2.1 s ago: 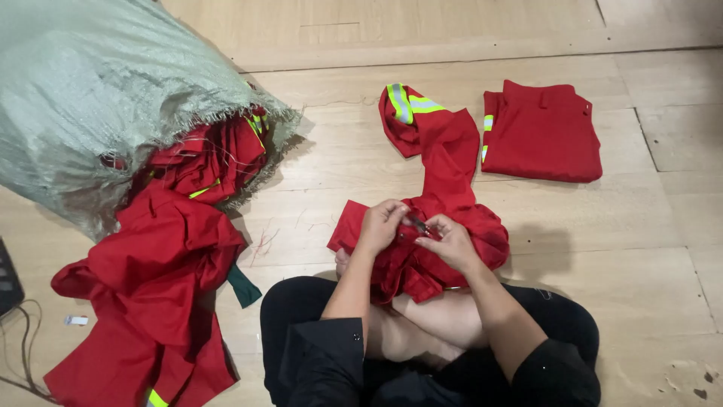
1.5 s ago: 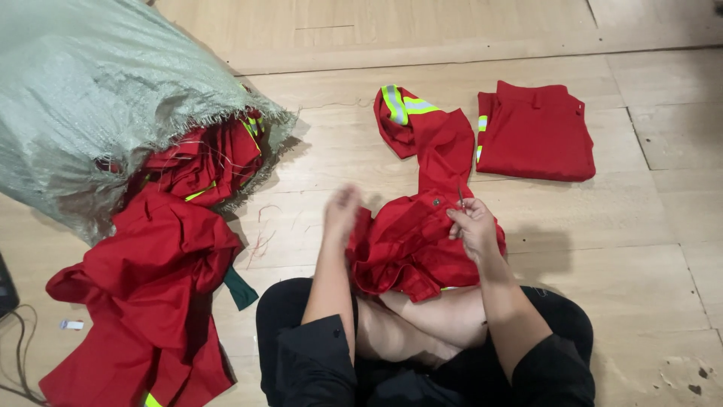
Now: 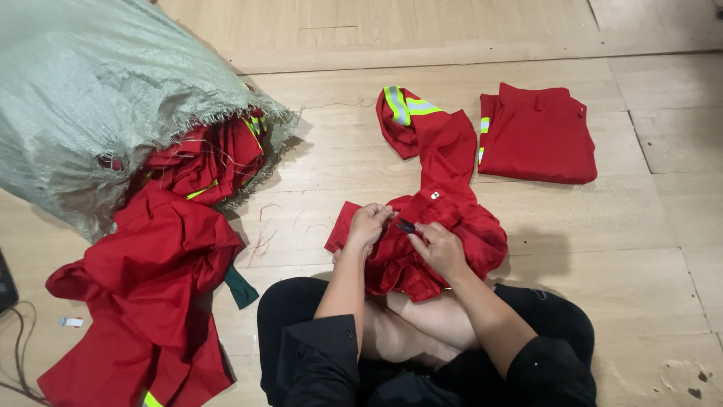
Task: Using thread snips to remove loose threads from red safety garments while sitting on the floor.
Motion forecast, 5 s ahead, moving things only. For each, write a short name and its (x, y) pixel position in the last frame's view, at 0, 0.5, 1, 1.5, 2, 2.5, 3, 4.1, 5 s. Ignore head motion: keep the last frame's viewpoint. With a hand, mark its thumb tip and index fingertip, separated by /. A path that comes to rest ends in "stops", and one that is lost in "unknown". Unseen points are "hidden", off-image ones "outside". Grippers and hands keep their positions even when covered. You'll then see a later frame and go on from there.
black thread snips: (409, 228) (417, 220) (468, 203) (480, 221) (456, 234) (435, 243) (437, 222) (445, 225) (429, 230)
left hand: (392, 207)/(394, 212) (397, 209)/(397, 213) (352, 193)/(357, 199) (376, 194)/(356, 193) (376, 199)/(342, 187) (395, 211)/(387, 206) (425, 232)/(426, 214) (427, 228)/(428, 230) (413, 218)/(414, 217)
right hand: (411, 236)/(414, 226) (419, 227)/(421, 223) (454, 209)/(461, 200) (455, 214)/(463, 224) (447, 222)/(446, 229) (445, 249)/(429, 248) (424, 224)/(430, 217) (428, 223)/(428, 228) (429, 236)/(439, 232)

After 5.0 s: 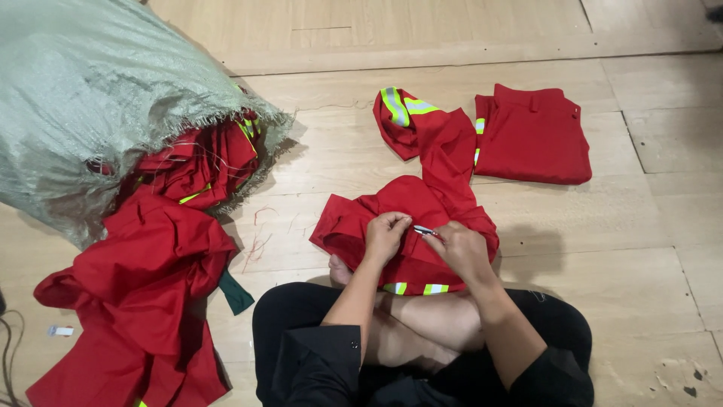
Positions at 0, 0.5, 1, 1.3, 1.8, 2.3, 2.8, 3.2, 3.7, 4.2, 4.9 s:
black thread snips: (426, 232) (442, 215) (499, 200) (530, 200) (446, 221) (477, 200) (501, 197) (455, 222) (425, 229) (428, 225) (409, 234)
red safety trousers with reflective stripes: (420, 215) (416, 219) (425, 212) (433, 202) (425, 204) (428, 205) (434, 204) (419, 206) (418, 203) (410, 203) (409, 210)
left hand: (409, 220)/(411, 218) (289, 208)/(272, 219) (355, 215)/(356, 216) (377, 210)/(366, 198) (441, 249)/(430, 226) (429, 246)/(386, 215) (424, 249)/(396, 212) (364, 212)/(383, 200) (381, 208)/(375, 198) (388, 239)/(388, 236) (385, 236)/(391, 237)
right hand: (425, 238)/(435, 233) (426, 234)/(449, 213) (488, 200)/(491, 202) (517, 199)/(517, 200) (437, 216)/(436, 211) (466, 202)/(465, 199) (487, 196)/(489, 196) (435, 223)/(438, 208) (410, 234)/(416, 210) (415, 228)/(417, 210) (409, 242)/(410, 221)

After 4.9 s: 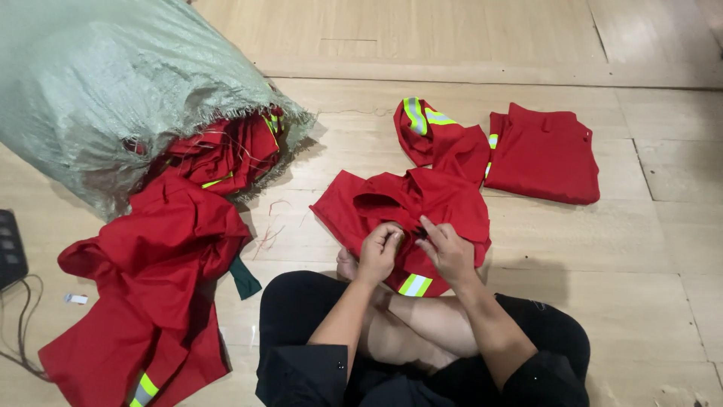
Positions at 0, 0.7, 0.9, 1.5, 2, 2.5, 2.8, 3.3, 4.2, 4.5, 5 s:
black thread snips: (420, 233) (422, 230) (422, 231) (479, 213) (425, 241) (450, 231) (439, 229) (436, 227) (446, 237) (458, 225) (497, 211)
left hand: (397, 233)/(403, 234) (408, 235)/(411, 237) (408, 232)/(411, 234) (432, 253)/(420, 229) (389, 217)/(387, 231) (411, 242)/(400, 247) (396, 217)/(397, 229) (413, 232)/(416, 232) (423, 262)/(420, 249) (395, 221)/(395, 220) (359, 207)/(357, 208)
right hand: (420, 241)/(422, 221) (426, 238)/(427, 227) (420, 237)/(426, 223) (463, 213)/(469, 216) (419, 242)/(427, 221) (441, 231)/(441, 238) (437, 238)/(437, 247) (429, 237)/(431, 243) (443, 247)/(436, 237) (465, 240)/(462, 222) (495, 217)/(495, 206)

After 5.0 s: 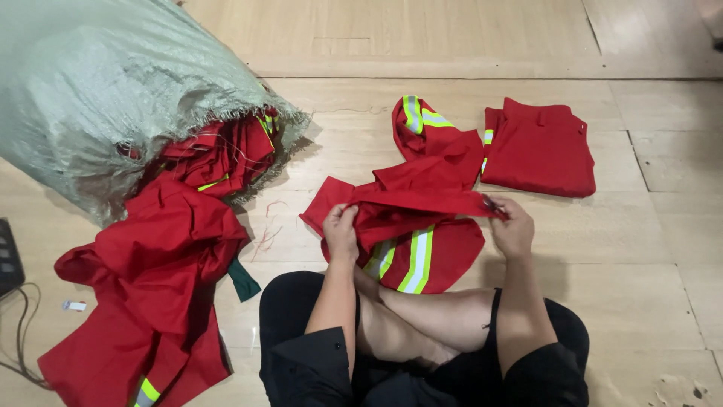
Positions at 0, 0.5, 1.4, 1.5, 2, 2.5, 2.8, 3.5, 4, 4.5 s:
black thread snips: (494, 207) (531, 198) (430, 227) (426, 228) (422, 231) (413, 237) (411, 235) (439, 229) (429, 231) (418, 236)
left hand: (356, 207)/(353, 208) (362, 213)/(360, 206) (406, 231)/(410, 223) (405, 232)/(409, 227) (397, 227)/(399, 224) (400, 225)/(403, 217) (399, 223)/(400, 213) (392, 216)/(390, 215) (395, 221)/(398, 223) (401, 222)/(402, 221)
right hand: (492, 213)/(491, 202) (506, 210)/(509, 197) (423, 232)/(423, 221) (418, 234)/(417, 223) (425, 242)/(426, 227) (417, 243)/(424, 242) (415, 242)/(421, 241) (433, 226)/(430, 228) (415, 242)/(420, 232) (410, 246)/(414, 245)

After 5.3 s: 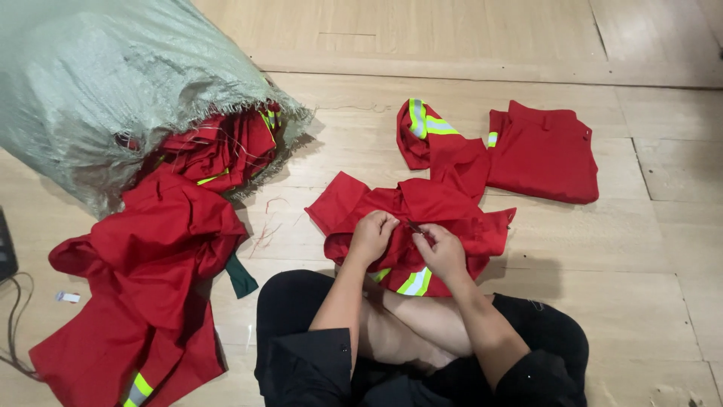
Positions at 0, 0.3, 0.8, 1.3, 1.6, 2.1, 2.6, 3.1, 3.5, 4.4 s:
black thread snips: (416, 228) (418, 230) (418, 235) (447, 222) (444, 221) (449, 214) (427, 232) (418, 231) (436, 224) (420, 234)
left hand: (396, 219)/(395, 226) (397, 220)/(399, 225) (403, 223)/(403, 228) (343, 196)/(345, 208) (415, 231)/(403, 210) (411, 225)/(409, 231) (397, 221)/(400, 225) (402, 223)/(404, 226) (372, 207)/(371, 200) (406, 226)/(409, 223)
right hand: (414, 236)/(419, 228) (421, 236)/(424, 231) (419, 241)/(425, 238) (434, 226)/(439, 233) (430, 228)/(436, 234) (434, 222)/(440, 231) (421, 239)/(430, 226) (420, 237)/(427, 233) (430, 230)/(436, 226) (409, 244)/(414, 242)

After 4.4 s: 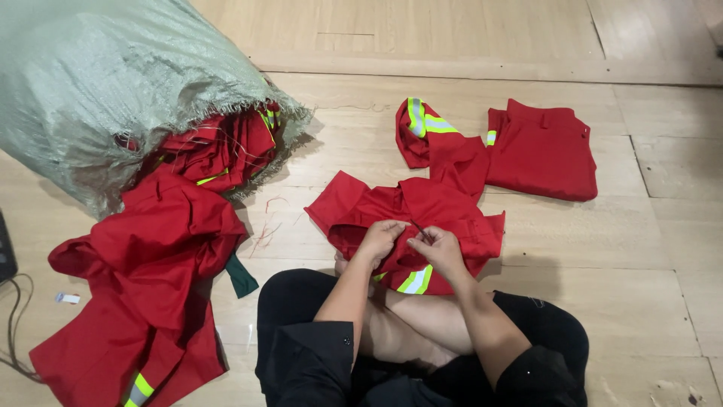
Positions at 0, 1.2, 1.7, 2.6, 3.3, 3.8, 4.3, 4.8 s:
black thread snips: (420, 232) (458, 216) (477, 209) (470, 208) (476, 205) (474, 206) (476, 205) (439, 217)
left hand: (406, 224)/(409, 221) (314, 194)/(320, 195) (367, 200)/(350, 185) (394, 212)/(387, 207) (377, 202)/(376, 206) (379, 204)/(378, 208) (390, 208)/(389, 209) (415, 225)/(415, 225)
right hand: (409, 242)/(414, 240) (451, 215)/(451, 215) (472, 209)/(471, 211) (466, 213)/(464, 215) (469, 213)/(470, 215) (468, 213)/(469, 215) (471, 210)/(471, 211) (425, 232)/(431, 223)

